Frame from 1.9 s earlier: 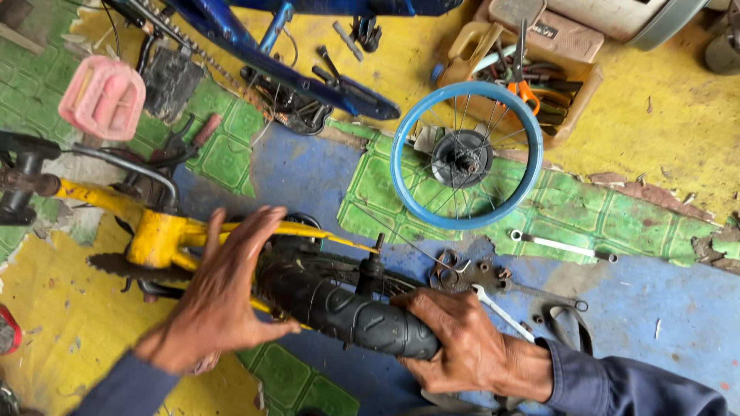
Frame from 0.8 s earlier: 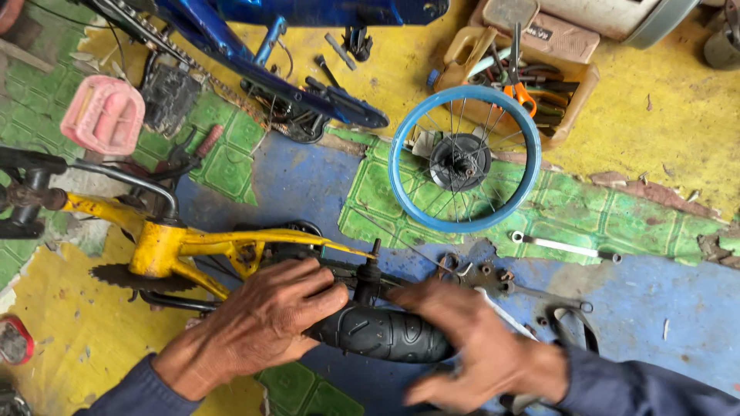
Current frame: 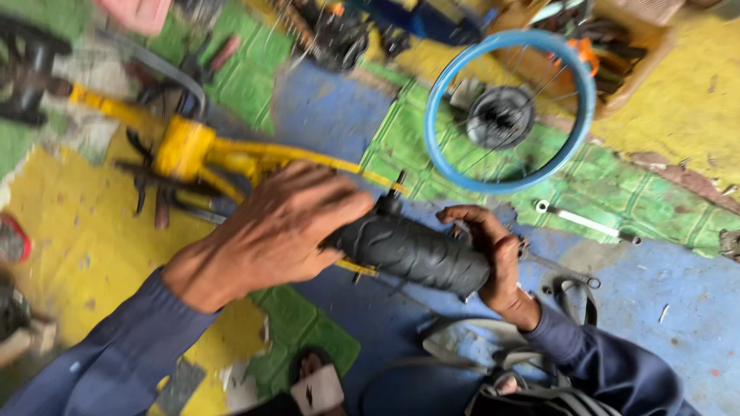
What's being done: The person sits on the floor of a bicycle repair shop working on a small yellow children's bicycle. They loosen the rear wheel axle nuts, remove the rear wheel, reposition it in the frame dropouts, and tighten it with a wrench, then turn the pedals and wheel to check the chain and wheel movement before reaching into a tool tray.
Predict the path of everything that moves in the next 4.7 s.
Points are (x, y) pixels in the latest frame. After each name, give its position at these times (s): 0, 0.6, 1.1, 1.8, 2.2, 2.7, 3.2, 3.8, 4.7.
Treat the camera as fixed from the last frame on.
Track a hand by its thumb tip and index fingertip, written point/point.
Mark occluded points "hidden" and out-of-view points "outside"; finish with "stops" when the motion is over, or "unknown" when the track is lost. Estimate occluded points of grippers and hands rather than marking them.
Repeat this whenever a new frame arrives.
black-tyred rear bicycle wheel: (393, 248) (384, 224) (372, 238) stops
dark metal bicycle chain: hidden (267, 254) (291, 218) (299, 269) (301, 269) (328, 247) (336, 243) (355, 251) (358, 308)
left hand: (338, 256)/(363, 205) (289, 278)/(271, 275) (317, 237)/(302, 222) (305, 291)/(313, 283) (300, 298)/(308, 289) (321, 254)/(329, 244) (361, 251)/(366, 238) (437, 299)/(452, 297) (356, 322)/(342, 295)
right hand: (517, 249)/(452, 217) (444, 296)/(460, 236) (423, 302)/(451, 219) (367, 347)/(361, 293) (360, 313)/(364, 291) (390, 292)/(394, 279) (386, 295)/(387, 282) (402, 301)/(403, 290) (398, 330)/(405, 318)

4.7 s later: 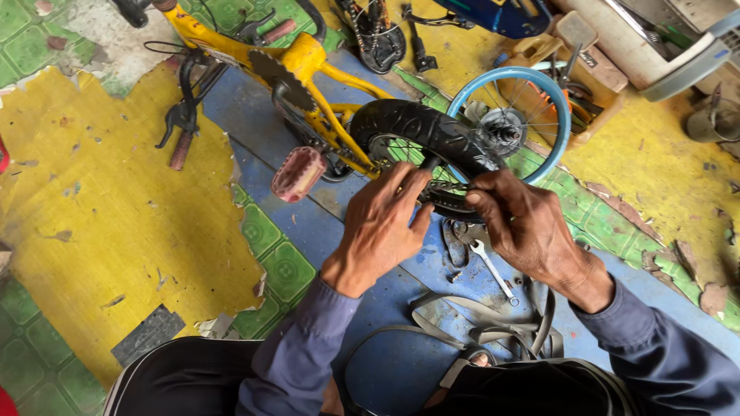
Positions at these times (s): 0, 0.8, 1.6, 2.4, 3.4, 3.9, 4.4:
dark metal bicycle chain: (437, 185) (332, 118) (307, 85) (304, 93) (332, 127) (351, 143) (351, 143)
left hand: (424, 206)/(425, 174) (292, 108)/(279, 99) (269, 59)/(260, 60) (262, 59)/(253, 53) (258, 70)/(253, 66) (286, 98)/(274, 85) (282, 98)/(270, 85)
right hand: (471, 197)/(476, 191) (389, 143)/(402, 135) (331, 103)/(342, 101) (327, 117)/(332, 103) (415, 197)/(415, 174) (444, 219)/(449, 198) (442, 215)/(446, 199)

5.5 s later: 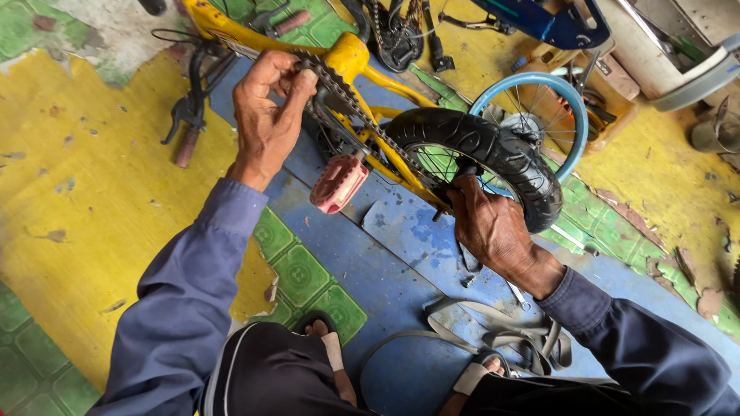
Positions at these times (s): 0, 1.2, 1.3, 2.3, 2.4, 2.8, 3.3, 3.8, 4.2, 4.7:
black-tyred rear bicycle wheel: (471, 168) (474, 165) (468, 162) (479, 153) (478, 154) (478, 153) (481, 154) (496, 155) (498, 162) (526, 160)
dark metal bicycle chain: (379, 133) (379, 123) (377, 119) (376, 116) (375, 117) (376, 118) (384, 128) (387, 136) stops
pink pedal with chainring crank: (339, 183) (339, 183) (339, 183) (339, 183) (339, 183) (315, 151) (259, 107) (244, 103) (266, 98) (266, 132)
pink pedal with plain crank: outside outside outside outside outside outside (390, 35) (393, 39) (408, 28) outside
left hand: (310, 73)/(301, 71) (309, 55)/(302, 55) (310, 54)/(307, 49) (297, 59)/(300, 40) (292, 60)/(295, 43) (292, 72)/(286, 59) (306, 97)/(293, 80) (297, 110)/(302, 107) (285, 140)/(242, 80) (272, 130)/(266, 126)
right hand: (453, 199)/(459, 189) (449, 194)/(453, 185) (449, 194)/(452, 185) (445, 190)/(448, 180) (443, 189)/(446, 180) (431, 176)/(434, 166) (503, 173)/(529, 129) (493, 191)/(523, 132) (501, 203)/(526, 168) (491, 182)/(510, 145)

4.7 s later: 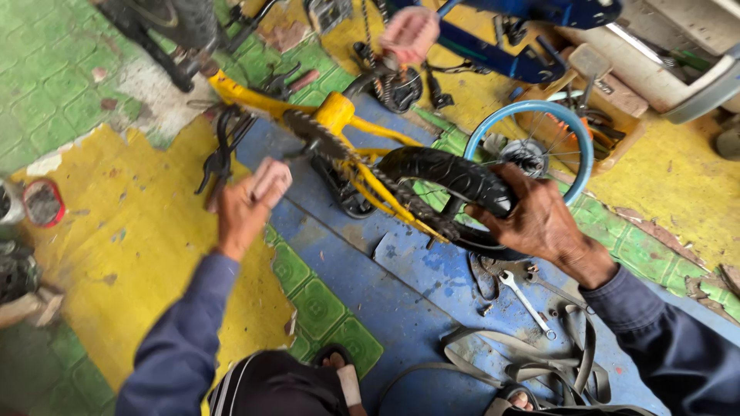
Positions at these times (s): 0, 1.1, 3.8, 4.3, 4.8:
black-tyred rear bicycle wheel: (456, 196) (459, 198) (416, 261) stops
yellow children's bicycle frame: (333, 113) (333, 114) (312, 147) stops
dark metal bicycle chain: (379, 176) (349, 223) stops
pink pedal with plain crank: (409, 35) (412, 87) stops
left hand: (279, 178)/(274, 175) (364, 176)/(375, 176) (221, 67)/(150, 58) (396, 302)/(381, 292) (355, 278)/(356, 275)
right hand: (474, 212)/(489, 176) (479, 177)/(469, 176) (434, 247)/(423, 226) (453, 259)/(443, 236) (454, 259)/(440, 233)

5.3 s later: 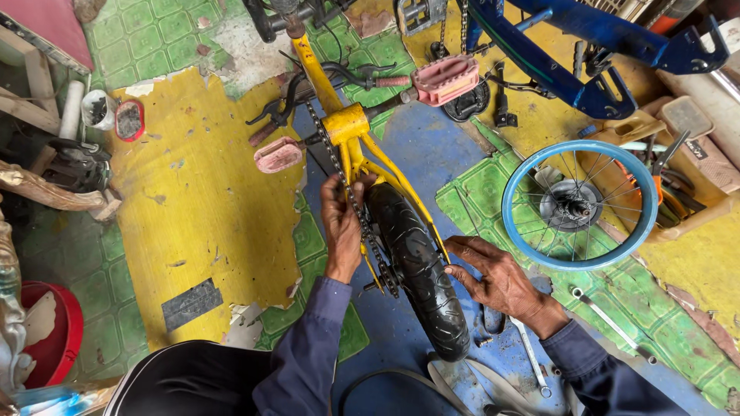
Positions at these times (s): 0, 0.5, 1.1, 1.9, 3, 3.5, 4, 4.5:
black-tyred rear bicycle wheel: (416, 268) (413, 269) (406, 271) stops
silver open-ended wrench: (531, 356) (531, 356) (531, 356) (531, 356) (529, 346) (538, 336) (459, 281) (455, 283)
left hand: (355, 186)/(349, 172) (359, 180)/(359, 186) (356, 183)/(357, 180) (356, 183)/(355, 172) (356, 184)/(349, 185) stops
right hand: (447, 274)/(444, 245) (446, 275)/(445, 243) (492, 268)/(491, 251) (452, 254)/(443, 249) (524, 356)/(539, 354) (537, 349)/(534, 346) (463, 298)/(458, 276) (457, 301)/(449, 279)

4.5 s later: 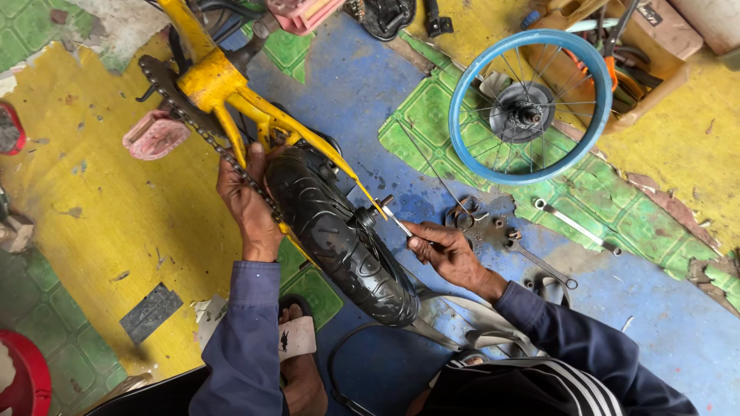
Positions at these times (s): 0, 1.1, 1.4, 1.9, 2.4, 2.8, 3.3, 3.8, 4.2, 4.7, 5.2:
silver open-ended wrench: (405, 229) (412, 222) (410, 222) (409, 221) (406, 221) (408, 222) (372, 148) (429, 165) (408, 226) stops
left hand: (256, 150)/(254, 146) (248, 152)/(251, 147) (288, 250)/(302, 251) (332, 271)/(322, 264) (327, 263)/(322, 260) (324, 262)/(321, 263) (320, 262)/(319, 264) (321, 264)/(321, 264) (322, 263)/(322, 265) (307, 258)/(323, 272) (314, 257)/(320, 272)
right hand: (411, 247)/(400, 226) (424, 247)/(415, 226) (424, 243)/(414, 228) (417, 237)/(407, 218) (415, 239)/(405, 219) (420, 243)/(412, 226) (385, 175)/(374, 182) (440, 190)/(432, 178) (420, 240)/(407, 226) stops

